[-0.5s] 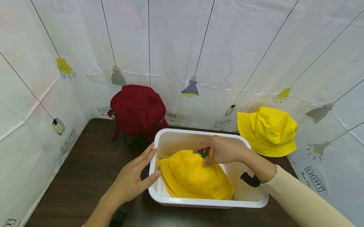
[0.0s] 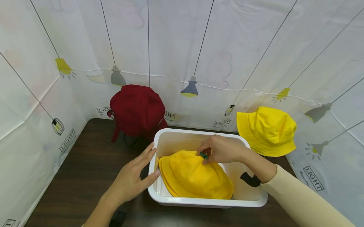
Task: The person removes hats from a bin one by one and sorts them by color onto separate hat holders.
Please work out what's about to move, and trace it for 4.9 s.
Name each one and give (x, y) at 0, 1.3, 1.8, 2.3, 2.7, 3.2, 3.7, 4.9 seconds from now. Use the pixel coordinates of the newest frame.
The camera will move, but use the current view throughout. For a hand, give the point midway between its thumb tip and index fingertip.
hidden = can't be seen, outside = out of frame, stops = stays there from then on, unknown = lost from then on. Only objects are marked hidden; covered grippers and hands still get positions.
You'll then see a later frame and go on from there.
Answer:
yellow bucket hat with green sprout: (196, 175) (203, 166) (205, 163) (209, 156) (212, 152) (219, 144) (232, 132) (282, 109)
right hand: (204, 160) (214, 149) (217, 145) (223, 137) (229, 132) (239, 124) (256, 110) (311, 77)

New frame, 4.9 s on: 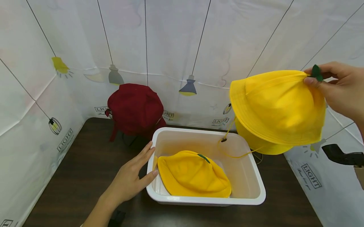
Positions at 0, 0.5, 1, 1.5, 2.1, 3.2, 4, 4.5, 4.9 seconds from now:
yellow bucket hat with green sprout: (280, 107) (296, 104) (299, 105) (289, 111) (280, 118) (271, 123) (274, 120) stops
right hand: (309, 76) (321, 73) (324, 77) (311, 87) (299, 96) (287, 106) (294, 99) (283, 104) (272, 111)

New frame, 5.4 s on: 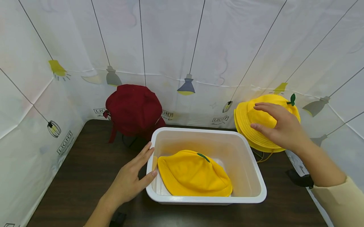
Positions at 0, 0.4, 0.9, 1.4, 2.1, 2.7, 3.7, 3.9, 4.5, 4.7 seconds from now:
right hand: (256, 118) (245, 125) (233, 133) (222, 144) (209, 150) (207, 156) (207, 160) (207, 160) (207, 155) (208, 152)

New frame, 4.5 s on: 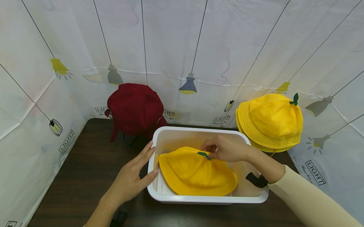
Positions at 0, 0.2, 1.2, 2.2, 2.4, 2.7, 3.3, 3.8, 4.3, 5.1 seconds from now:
yellow bucket hat with green sprout: (197, 172) (198, 170) (204, 159) (212, 147) (214, 144) (220, 137) (239, 127) (256, 115) (268, 101) (290, 92)
right hand: (209, 155) (210, 152) (222, 138) (237, 125) (241, 121) (249, 116) (269, 104) (291, 90) (306, 70) (331, 55)

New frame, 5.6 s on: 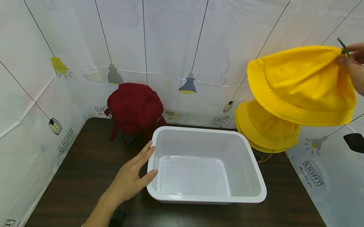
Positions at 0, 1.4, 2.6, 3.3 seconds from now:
yellow bucket hat with green sprout: (304, 85) (282, 110) (272, 119) (271, 120)
right hand: (343, 51) (314, 87) (299, 99) (297, 100)

